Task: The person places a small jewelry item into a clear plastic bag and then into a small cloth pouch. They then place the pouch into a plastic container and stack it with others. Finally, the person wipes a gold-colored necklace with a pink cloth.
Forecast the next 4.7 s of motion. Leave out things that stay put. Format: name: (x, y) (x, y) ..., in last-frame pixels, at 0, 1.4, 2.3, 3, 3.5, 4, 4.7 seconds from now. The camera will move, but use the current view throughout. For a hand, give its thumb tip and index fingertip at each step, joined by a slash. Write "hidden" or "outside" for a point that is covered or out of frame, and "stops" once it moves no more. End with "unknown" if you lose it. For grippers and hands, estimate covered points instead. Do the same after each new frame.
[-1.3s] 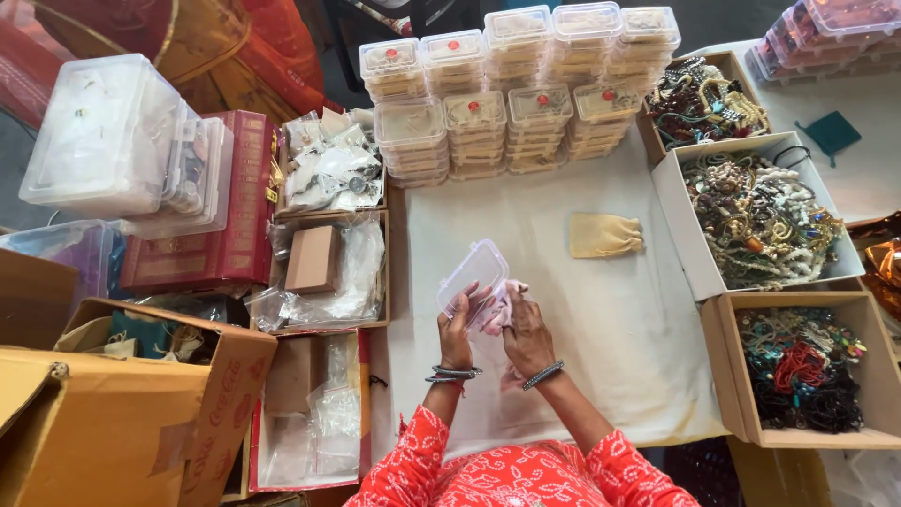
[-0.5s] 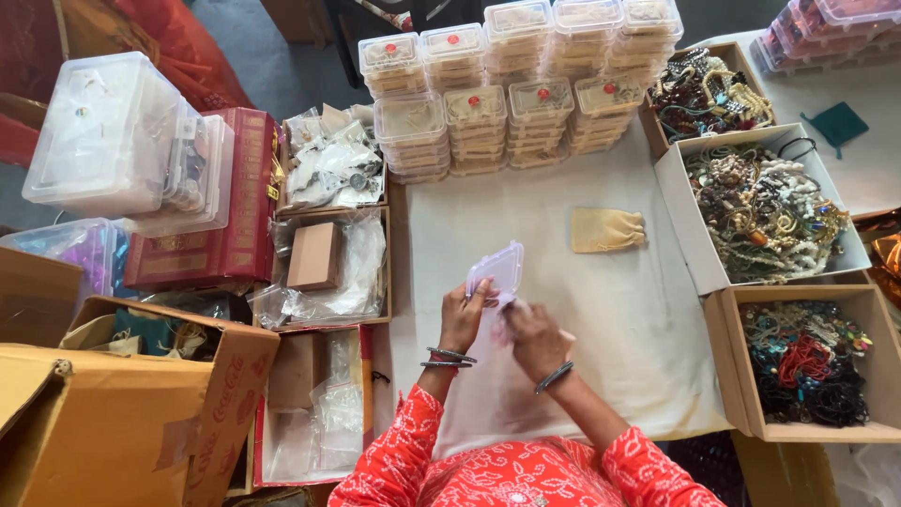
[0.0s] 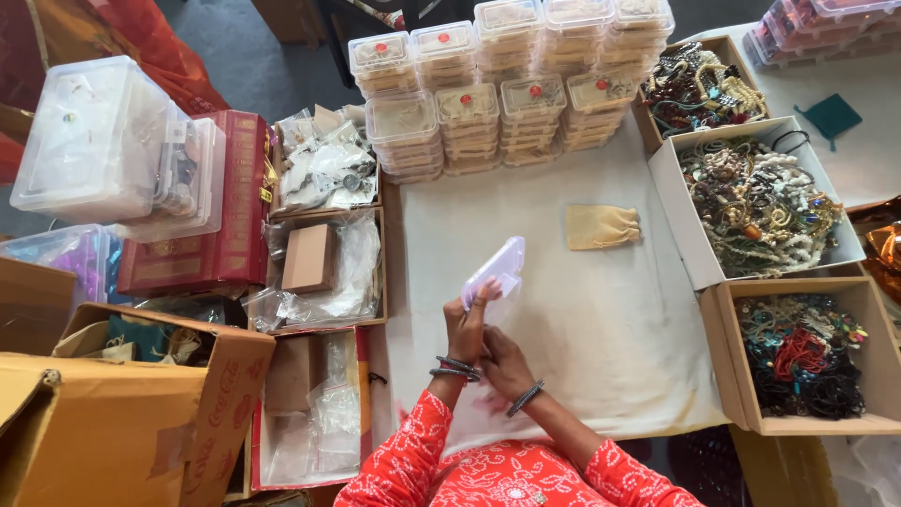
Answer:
clear plastic hinged container: (496, 272) (489, 299) (505, 306) (492, 318) (492, 315) (506, 326) (488, 312)
pink cloth: (493, 394) (519, 252) (555, 317) (519, 293) (526, 322) (529, 299) (535, 319)
left hand: (486, 289)/(494, 281) (491, 310)/(499, 295) (477, 293)/(480, 285) (489, 304)/(460, 269) (476, 303)/(454, 270) (487, 327)/(489, 287) (463, 309)/(465, 302)
right hand: (490, 354)/(480, 335) (511, 265)/(519, 251) (550, 299)/(554, 291) (516, 314)/(518, 285) (525, 341)/(524, 321) (528, 311)/(524, 291) (526, 327)/(521, 294)

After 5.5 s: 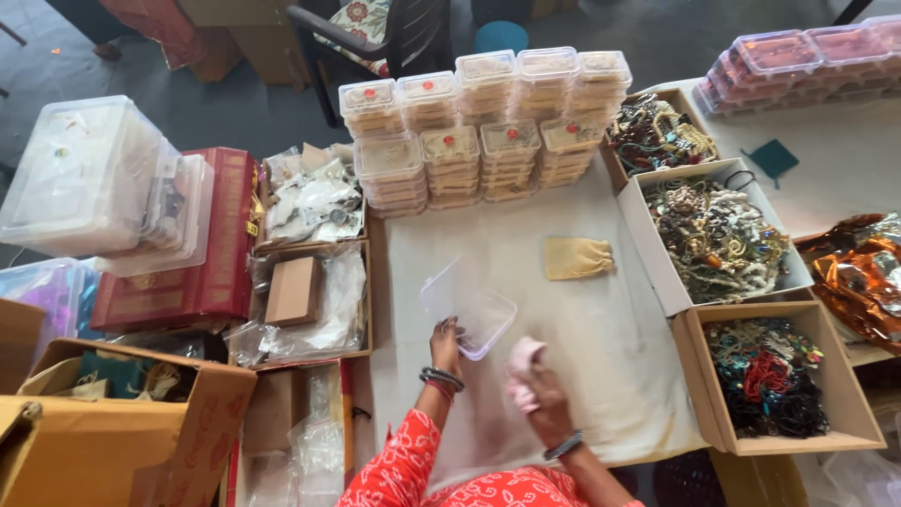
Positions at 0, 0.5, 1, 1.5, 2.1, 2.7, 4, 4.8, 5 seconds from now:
clear plastic hinged container: (473, 314) (476, 304) (479, 303) (486, 299) (486, 299) (479, 290) (485, 302) (494, 303) (498, 303)
pink cloth: (524, 370) (636, 348) stops
beige drawstring pouch: (577, 258) (577, 258) (579, 254) (583, 256) (568, 261) (475, 324) (489, 325) (500, 330) (508, 325)
left hand: (450, 320)/(452, 316) (455, 312)/(430, 297) (467, 327)/(453, 293) (480, 334)/(457, 277) (484, 347)/(459, 293) (476, 357)/(446, 295) (497, 364)/(494, 339) (503, 365)/(468, 317) (508, 371)/(478, 319)
right hand: (526, 391)/(515, 370) (598, 316)/(611, 297) (598, 256)/(614, 245) (599, 273)/(613, 267) (579, 264)/(583, 257) (500, 327)/(509, 323) (517, 325)/(515, 305) (534, 319)/(527, 305) (541, 313)/(533, 300)

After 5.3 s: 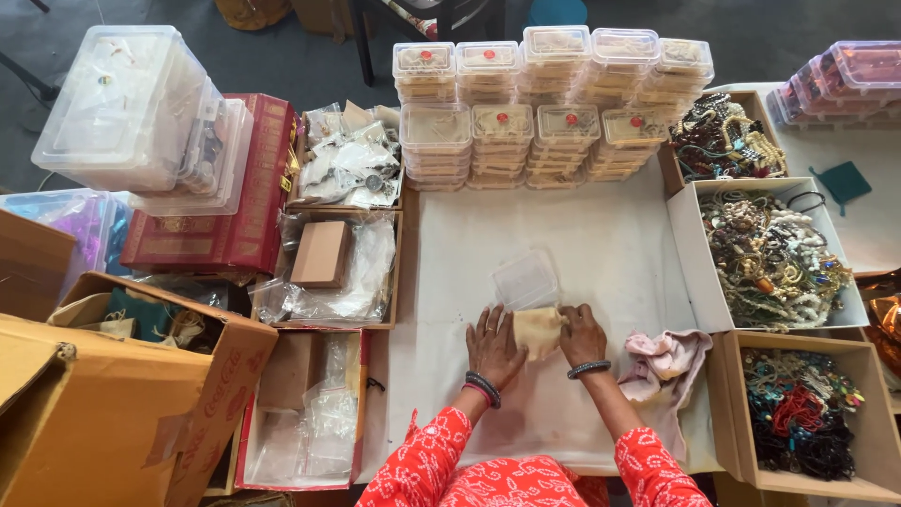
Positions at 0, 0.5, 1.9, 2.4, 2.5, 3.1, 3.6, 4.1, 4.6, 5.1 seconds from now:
clear plastic hinged container: (531, 301) (543, 303) (556, 297) (552, 295) (549, 293) (553, 300) (551, 301) (548, 300) stops
beige drawstring pouch: (538, 331) (551, 327) (572, 308) (560, 310) (557, 310) (564, 314) (561, 314) (543, 314) stops
left hand: (527, 350)/(509, 311) (537, 356)/(536, 327) (530, 359)/(535, 322) (553, 375)/(553, 332) (554, 373)/(552, 333) (557, 366)/(551, 342) (560, 374)/(559, 348) (503, 335)/(514, 323) (548, 345)/(545, 313) (534, 339)/(523, 301)
right hand: (568, 324)/(562, 307) (576, 324)/(568, 309) (555, 339)/(548, 331) (556, 332)/(559, 297) (556, 329)/(558, 296) (585, 330)/(595, 318) (590, 328)/(588, 313) (562, 348)/(561, 334) (562, 328)/(557, 308) (555, 330)/(556, 306)

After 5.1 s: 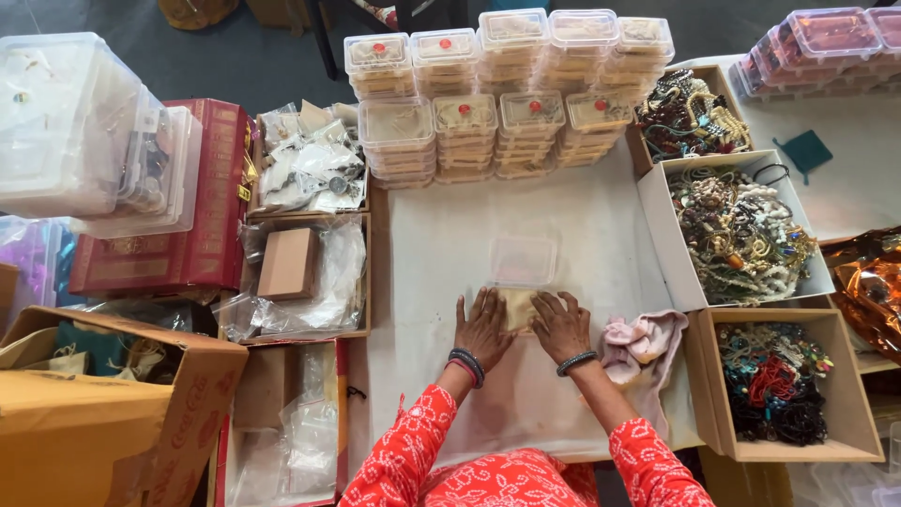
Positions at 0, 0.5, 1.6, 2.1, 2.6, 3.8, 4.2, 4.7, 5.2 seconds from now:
clear plastic hinged container: (521, 286) (525, 283) (520, 290) (523, 310) (521, 312) (518, 314) (516, 314) (506, 307) (434, 178)
beige drawstring pouch: (518, 308) (521, 303) (518, 309) (523, 314) (521, 313) (518, 315) (516, 315) (506, 309) (434, 180)
left hand: (514, 332)/(500, 294) (510, 331)/(500, 295) (504, 355)/(501, 322) (477, 327)/(477, 316) (488, 322)/(485, 317) (496, 340)/(494, 311) (487, 338)/(492, 310) (486, 332)/(469, 301) (433, 322)/(426, 312)
right hand: (534, 321)/(534, 297) (535, 326)/(520, 307) (547, 320)/(542, 303) (564, 277)/(556, 272) (541, 330)/(540, 313) (532, 345)/(550, 312) (531, 343)/(550, 311) (533, 321)/(539, 307) (473, 195)/(479, 182)

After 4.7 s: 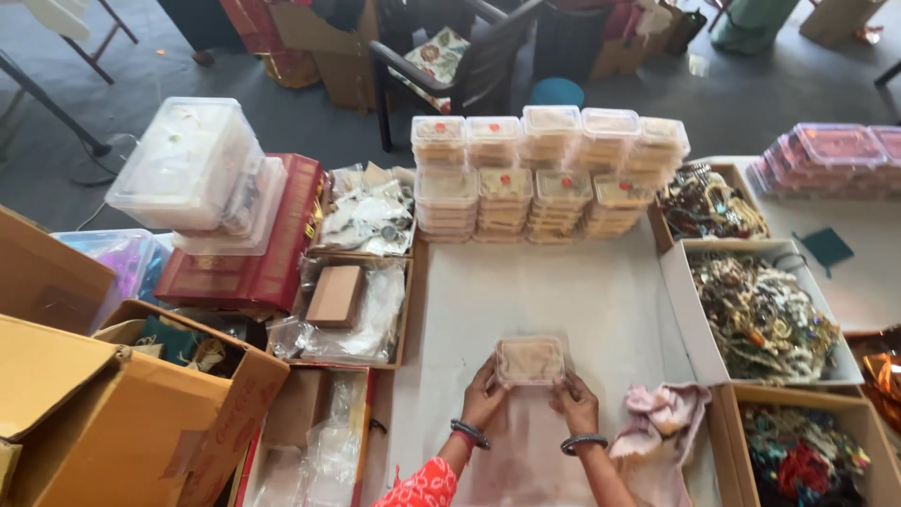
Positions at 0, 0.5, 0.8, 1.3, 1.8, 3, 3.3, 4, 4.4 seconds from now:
clear plastic hinged container: (531, 361) (477, 232) (450, 172) stops
beige drawstring pouch: (531, 362) (477, 234) (451, 173) stops
left hand: (510, 383)/(496, 351) (459, 367)/(453, 357) (466, 381)/(459, 370) (466, 381)/(458, 371) (468, 379)/(460, 370) (495, 415)/(500, 412) (491, 423)/(496, 416) stops
right hand: (556, 380)/(562, 368) (510, 252)/(516, 242) (482, 188)/(487, 181) (476, 183)/(480, 181) (499, 258)/(501, 253) (680, 492)/(680, 471) (785, 465)/(785, 453) (837, 382)/(836, 376) (796, 358)/(802, 343)

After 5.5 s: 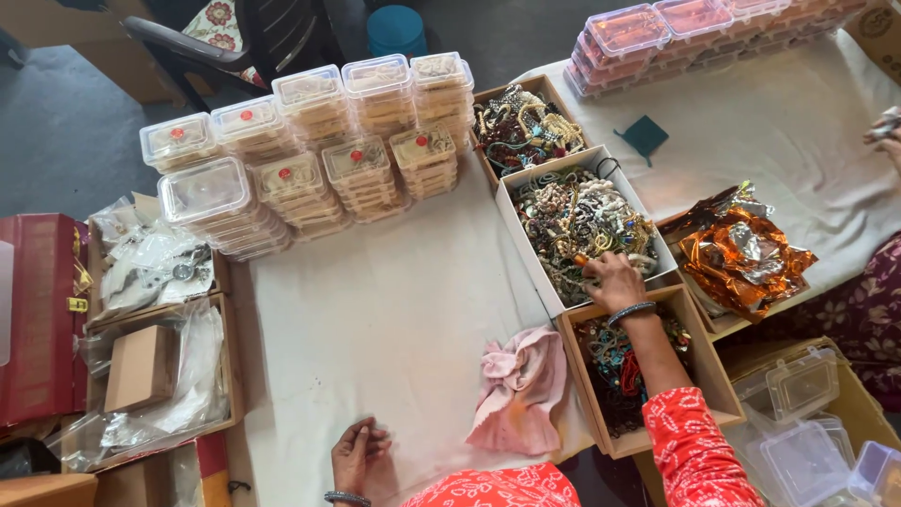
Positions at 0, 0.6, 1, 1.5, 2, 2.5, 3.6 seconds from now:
pink cloth: (520, 390) (520, 390) (520, 390) (520, 390) (505, 397) (502, 393) (386, 392)
gold-colored beaded necklace: hidden (625, 254) (640, 258) (472, 329) (415, 346) (414, 358) (413, 361)
left hand: (364, 426)/(372, 418) (366, 426)/(373, 418) (363, 425)/(371, 417) (362, 425)/(370, 417) (383, 419)/(373, 403) (401, 439)/(391, 405) (378, 447)/(362, 419)
right hand: (584, 289)/(585, 276) (661, 232)/(656, 237) (678, 212)/(673, 218) (510, 295)/(504, 301) (496, 376)/(506, 332) (486, 420)/(484, 385) (385, 408)/(373, 391)

